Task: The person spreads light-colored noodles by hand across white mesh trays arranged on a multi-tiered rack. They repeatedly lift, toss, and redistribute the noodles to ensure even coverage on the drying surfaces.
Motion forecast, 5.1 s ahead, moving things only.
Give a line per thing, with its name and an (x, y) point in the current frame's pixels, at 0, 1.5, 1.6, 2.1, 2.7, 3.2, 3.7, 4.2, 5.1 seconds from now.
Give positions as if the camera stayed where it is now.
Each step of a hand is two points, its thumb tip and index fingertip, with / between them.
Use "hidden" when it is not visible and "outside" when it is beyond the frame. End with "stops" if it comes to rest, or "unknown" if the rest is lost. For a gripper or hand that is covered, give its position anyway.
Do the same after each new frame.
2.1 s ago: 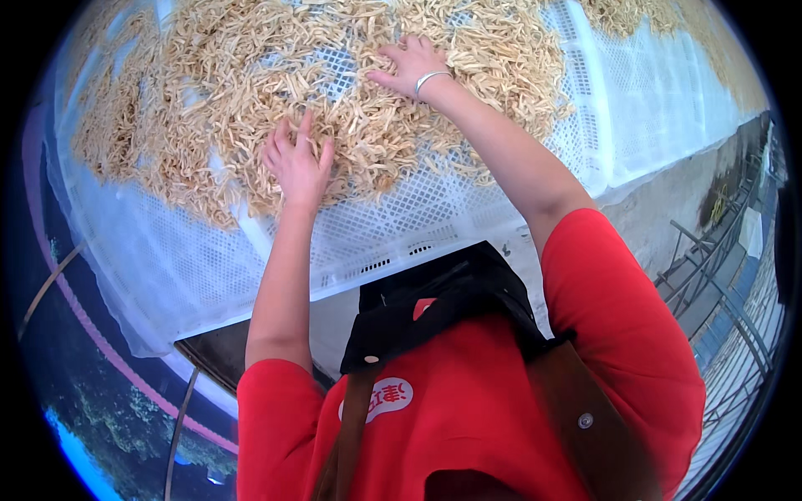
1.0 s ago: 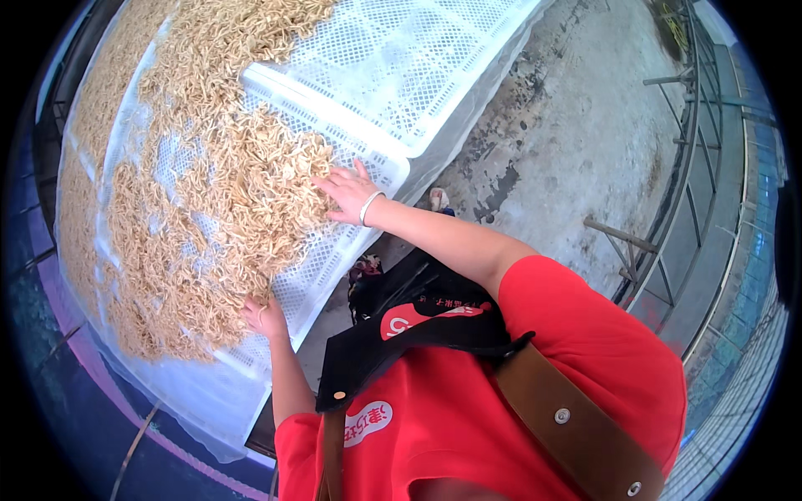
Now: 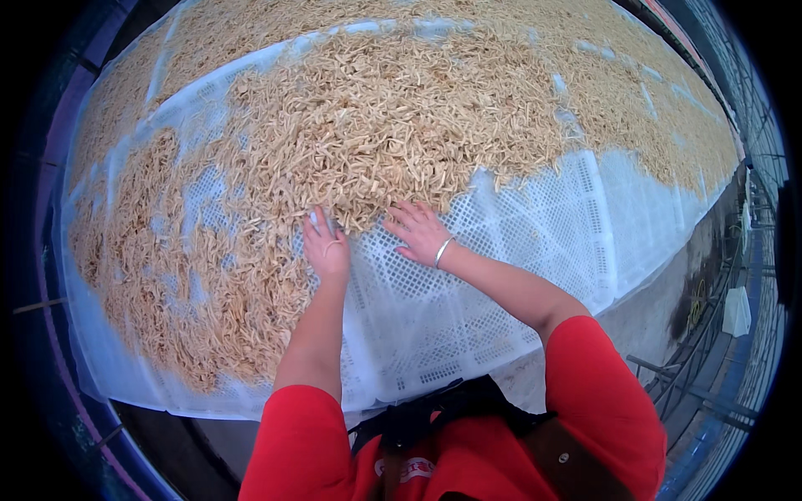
pile of pale dried noodles: (376, 150) (415, 138) (418, 139) (374, 153) (384, 195) (316, 187) (271, 178) (273, 204) (428, 175)
right hand: (400, 249)/(388, 223) (473, 59)/(470, 40) (474, 61)/(473, 42) (400, 186)/(388, 164) (416, 268)/(394, 259) (288, 166)/(264, 151) (226, 135)/(230, 118) (236, 192)/(225, 169) (496, 180)/(491, 156)

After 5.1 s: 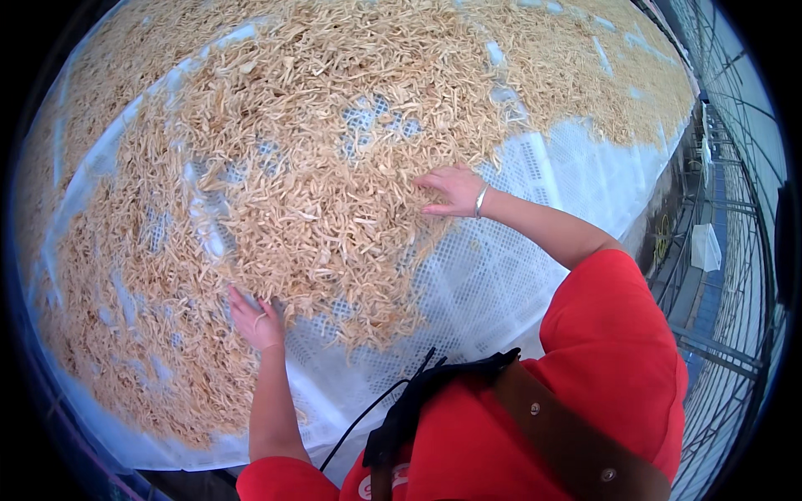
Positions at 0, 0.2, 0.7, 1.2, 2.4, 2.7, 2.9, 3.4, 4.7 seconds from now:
pile of pale dried noodles: (345, 207) (351, 181) (370, 197) (364, 227) (421, 275) (390, 273) (410, 268) (447, 270) (538, 77)
left hand: (259, 300)/(228, 285) (257, 302)/(227, 287) (254, 300)/(225, 285) (364, 240)/(344, 222) (405, 335)/(402, 314) (341, 257)/(314, 231) (339, 319)/(315, 291) (372, 349)/(352, 332) (531, 138)/(526, 116)
right hand: (424, 200)/(417, 167) (413, 99)/(413, 68) (461, 167)/(459, 140) (379, 233)/(369, 202) (519, 260)/(514, 234) (472, 204)/(474, 174) (497, 224)/(499, 197) (528, 257)/(531, 227) (552, 48)/(556, 42)

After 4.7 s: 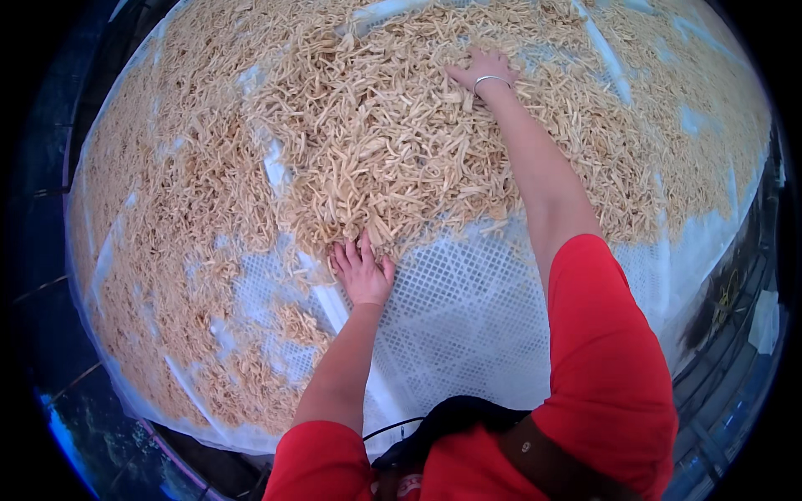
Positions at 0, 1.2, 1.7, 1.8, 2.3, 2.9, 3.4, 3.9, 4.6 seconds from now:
pile of pale dried noodles: (401, 150) (415, 268) (266, 347) (269, 362) (224, 283) (215, 275) (197, 284) (196, 291) (193, 335)
left hand: (384, 259)/(363, 232) (424, 279)/(396, 257) (227, 357)/(239, 349) (232, 372)/(234, 368) (227, 314)/(209, 299) (234, 308)/(217, 292) (233, 305)/(223, 295) (233, 304)/(231, 301) (225, 302)/(219, 294)
right hand: (450, 73)/(471, 53) (428, 258)/(419, 267) (294, 299)/(306, 300) (297, 317)/(303, 303) (247, 258)/(241, 223) (206, 241)/(207, 211) (190, 273)/(182, 265) (190, 280)/(187, 257) (178, 328)/(171, 321)

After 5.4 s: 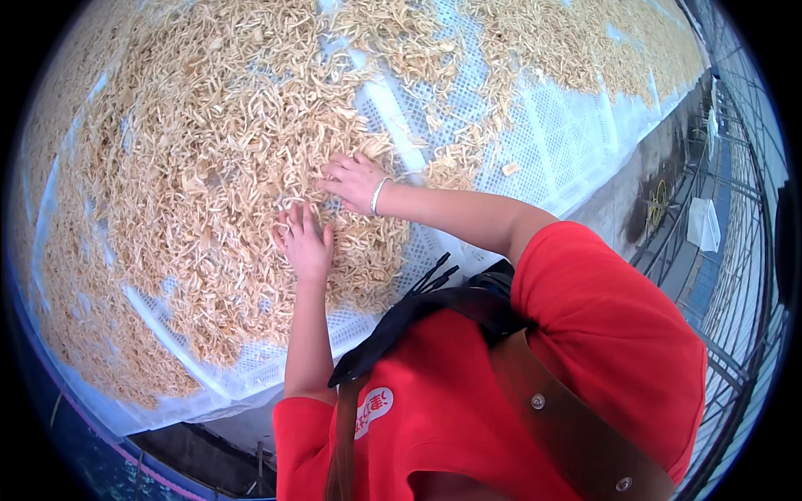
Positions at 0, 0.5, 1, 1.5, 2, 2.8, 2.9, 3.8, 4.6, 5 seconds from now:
pile of pale dried noodles: (276, 182) (320, 166) (534, 35) (516, 37) (548, 127) (490, 97) (482, 84) (444, 102) (521, 93) (521, 93)
left hand: (323, 225)/(304, 202) (345, 237)/(333, 217) (495, 97)/(490, 69) (533, 55)/(530, 32) (538, 147)/(536, 122) (453, 137)/(436, 121) (454, 138)/(436, 121) (459, 135)/(439, 120) (487, 140)/(475, 126) (568, 110)/(566, 92)
right hand: (344, 202)/(319, 175) (477, 184)/(475, 157) (565, 89)/(571, 73) (534, 28)/(531, 13) (569, 99)/(575, 80) (478, 63)/(464, 48) (489, 52)/(476, 36) (435, 90)/(409, 67) (593, 138)/(593, 129) (603, 96)/(603, 82)

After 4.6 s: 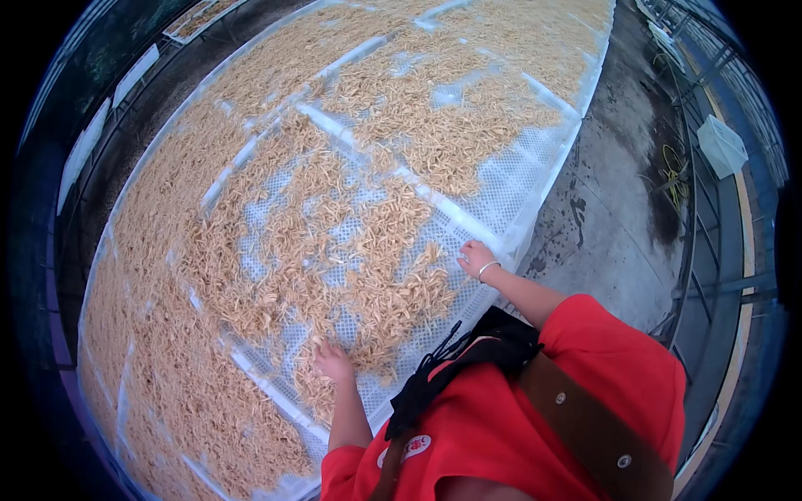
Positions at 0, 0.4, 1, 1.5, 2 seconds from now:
left hand: (336, 345)/(324, 338) (392, 271)/(377, 256) (444, 238)/(428, 228) (439, 317)/(424, 313) (487, 249)/(475, 239)
right hand: (460, 260)/(460, 247) (455, 196)/(448, 178) (488, 172)/(486, 166) (515, 159)/(512, 156) (619, 153)/(618, 149)

